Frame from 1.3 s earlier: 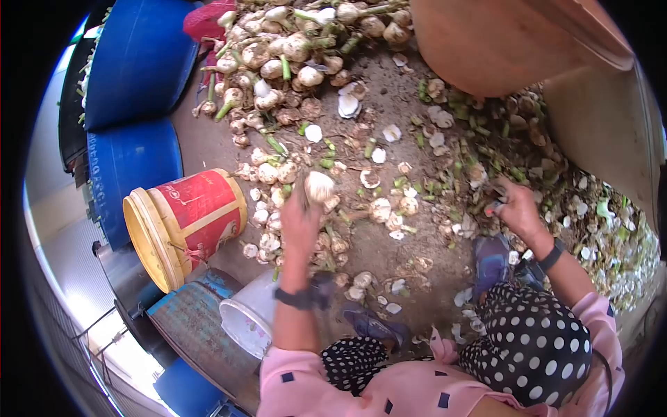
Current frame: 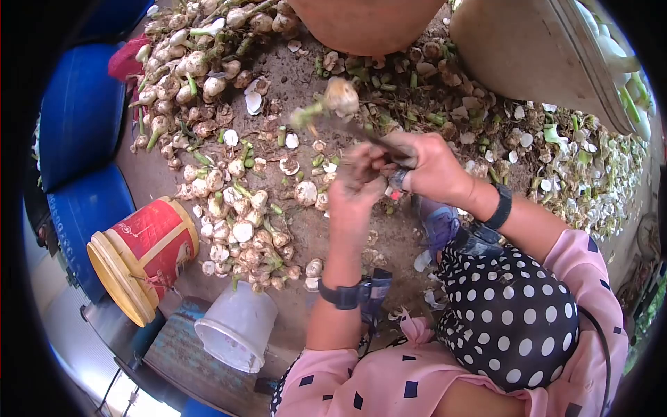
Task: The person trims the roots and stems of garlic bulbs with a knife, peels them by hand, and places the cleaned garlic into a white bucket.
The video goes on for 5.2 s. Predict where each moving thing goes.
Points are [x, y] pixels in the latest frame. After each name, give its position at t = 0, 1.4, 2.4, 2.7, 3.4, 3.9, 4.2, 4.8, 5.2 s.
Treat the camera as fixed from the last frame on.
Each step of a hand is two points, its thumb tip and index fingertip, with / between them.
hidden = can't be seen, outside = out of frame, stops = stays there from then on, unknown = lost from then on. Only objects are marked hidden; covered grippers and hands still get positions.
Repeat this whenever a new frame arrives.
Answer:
curved knife: [360, 136] [352, 206] [399, 134] [339, 172] [363, 210] [349, 203] [400, 152] [397, 138] [350, 185]
garlic bulb: [363, 167] [353, 185] hidden hidden hidden hidden hidden hidden hidden
garlic bulb: hidden hidden [235, 100] [357, 202] [327, 160] [353, 178] [331, 224] hidden hidden
garlic bulb: hidden hidden [287, 112] [287, 112] [287, 112] [287, 112] [287, 112] [299, 121] [358, 169]
left hand: [375, 169]/[358, 143] [361, 200]/[354, 180] [240, 101]/[231, 93] [361, 181]/[354, 168] [351, 178]/[351, 151] [381, 198]/[364, 174] [334, 229]/[332, 211] [294, 133]/[275, 119] [351, 185]/[343, 160]
right hand: [394, 171]/[378, 153] [406, 180]/[404, 170] [427, 157]/[414, 135] [398, 163]/[386, 151] [406, 184]/[404, 176] [405, 179]/[403, 168] [409, 153]/[407, 140] [426, 150]/[418, 134] [400, 174]/[400, 159]

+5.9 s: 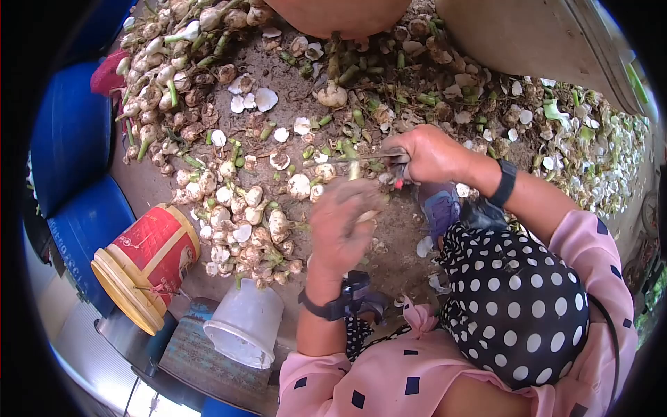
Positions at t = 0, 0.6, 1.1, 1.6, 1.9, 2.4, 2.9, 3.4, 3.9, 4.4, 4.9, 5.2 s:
curved knife: [356, 158] [404, 107] [380, 109] [342, 179] [344, 184] [407, 78] [411, 62] stops
garlic bulb: [361, 208] [265, 184] [265, 184] [265, 184] [265, 184] [265, 184] [265, 184] hidden hidden hidden hidden hidden
garlic bulb: [331, 96] [354, 124] [367, 169] [339, 161] [349, 161] [315, 204] [299, 238] outside outside outside [347, 399] [357, 389]
left hand: [369, 217]/[373, 202] [352, 108]/[343, 105] [375, 172]/[362, 150] [356, 187]/[358, 173] [358, 187]/[351, 166] [331, 215]/[309, 183] [320, 258]/[276, 220] outside outside outside [334, 400]/[332, 391] [353, 392]/[347, 385]
right hand: [407, 169]/[393, 154] [424, 125]/[415, 106] [404, 169]/[383, 149] [394, 162]/[385, 150] [390, 168]/[388, 151] [430, 97]/[425, 72] [312, 257]/[279, 185] outside outside [368, 416]/outside outside/[368, 411] [385, 380]/[371, 370]

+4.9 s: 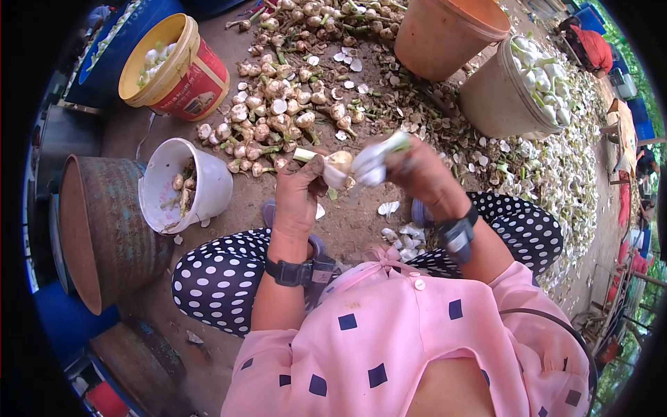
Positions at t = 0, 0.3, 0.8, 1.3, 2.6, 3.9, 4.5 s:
garlic bulb: [333, 167] [348, 165] [349, 167] [435, 11] hidden hidden hidden
garlic bulb: hidden hidden hidden hidden [329, 157] [315, 166] [330, 166]
left hand: [322, 158]/[324, 153] [344, 164]/[340, 158] [334, 172]/[328, 162] [314, 141]/[300, 123] [340, 161]/[321, 135] [328, 178]/[308, 150] [325, 173]/[317, 163]
right hand: [385, 159]/[372, 149] [377, 169]/[376, 145] [381, 169]/[379, 155] [416, 37]/[405, 26] [340, 142]/[333, 138] [369, 174]/[358, 150] [359, 165]/[348, 157]

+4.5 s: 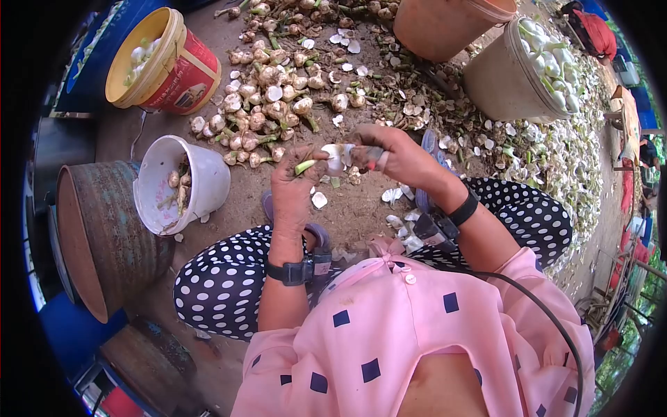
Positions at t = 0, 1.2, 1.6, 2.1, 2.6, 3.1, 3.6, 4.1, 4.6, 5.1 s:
garlic bulb: [340, 102] [332, 103] [312, 139] [301, 151] [304, 161] [308, 143] [328, 156] [337, 161] [378, 86] hidden
garlic bulb: [356, 99] [356, 99] [356, 99] [356, 99] [356, 99] [356, 99] [356, 99] [356, 99] [356, 99] [332, 102]
left hand: [326, 167]/[317, 155] [314, 158]/[298, 125] [320, 146]/[300, 123] [302, 163]/[291, 135] [280, 149]/[301, 141] [286, 150]/[286, 137] [324, 159]/[319, 151] [332, 167]/[326, 161] [327, 139]/[303, 111] [293, 149]/[286, 139]
right hand: [364, 157]/[352, 149] [341, 102]/[341, 98] [312, 112]/[308, 118] [313, 144]/[309, 141] [322, 161]/[314, 153] [329, 141]/[321, 136] [351, 165]/[351, 141] [362, 151]/[357, 144] [374, 85]/[363, 77] [331, 106]/[329, 97]

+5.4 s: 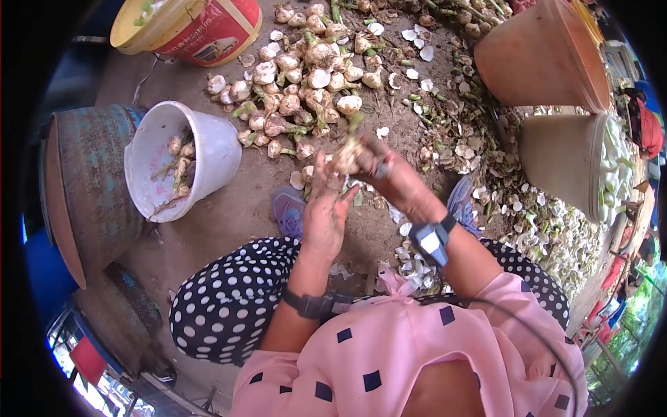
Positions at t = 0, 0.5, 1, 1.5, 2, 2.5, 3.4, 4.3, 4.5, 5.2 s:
garlic bulb: [348, 155] [390, 242] [368, 258] [370, 245] [381, 254] [387, 248] hidden hidden hidden hidden
garlic bulb: [349, 104] [349, 104] [349, 104] [349, 104] [349, 104] [349, 104] [348, 104] [380, 179] [369, 205] [367, 251]
left hand: [336, 175]/[322, 153] [399, 253]/[382, 211] [360, 276]/[372, 217] [380, 261]/[379, 219] [380, 262]/[388, 221] [362, 232]/[374, 210] [198, 55]/[214, 37] [409, 223]/[401, 175] [372, 260]/[379, 207] [379, 321]/[396, 270]
right hand: [358, 153]/[351, 140] [422, 239]/[407, 229] [403, 249]/[393, 235] [418, 240]/[413, 234] [401, 257]/[407, 232] [410, 247]/[407, 225] [357, 128]/[353, 124] [431, 201]/[416, 194] [419, 243]/[412, 226] [428, 261]/[417, 248]

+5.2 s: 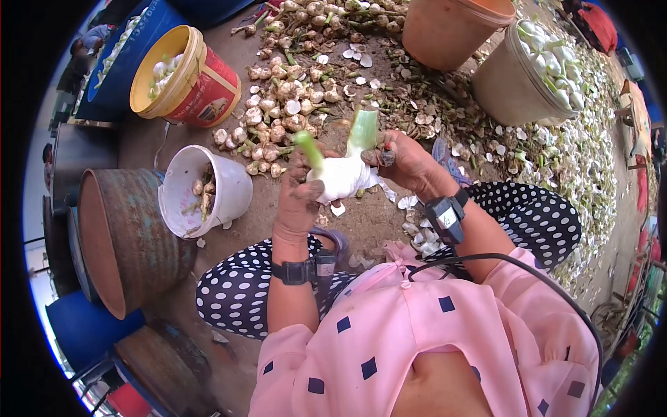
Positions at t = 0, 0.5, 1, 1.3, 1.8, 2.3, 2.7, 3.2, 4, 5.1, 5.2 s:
garlic bulb: [331, 178] [311, 160] [141, 82] hidden hidden hidden hidden hidden hidden hidden hidden
garlic bulb: [308, 179] [308, 179] [308, 179] [308, 179] [324, 145] [323, 159] [319, 165] [320, 172] [316, 171] hidden hidden
left hand: [323, 184]/[323, 147] [305, 165]/[309, 154] [149, 119]/[160, 99] [248, 133]/[246, 131] [336, 154]/[311, 124] [318, 161]/[311, 135] [328, 162]/[303, 133] [334, 178]/[314, 156] [297, 162]/[298, 158] [235, 125]/[240, 122] [289, 164]/[285, 155]
right hand: [364, 156]/[353, 150] [374, 124]/[351, 108] [370, 162]/[367, 158] [318, 172]/[313, 171] [329, 124]/[325, 123] [344, 153]/[340, 149] [345, 162]/[335, 155] [353, 164]/[340, 159] [338, 154]/[329, 146] [315, 185]/[317, 176] [319, 184]/[319, 173]

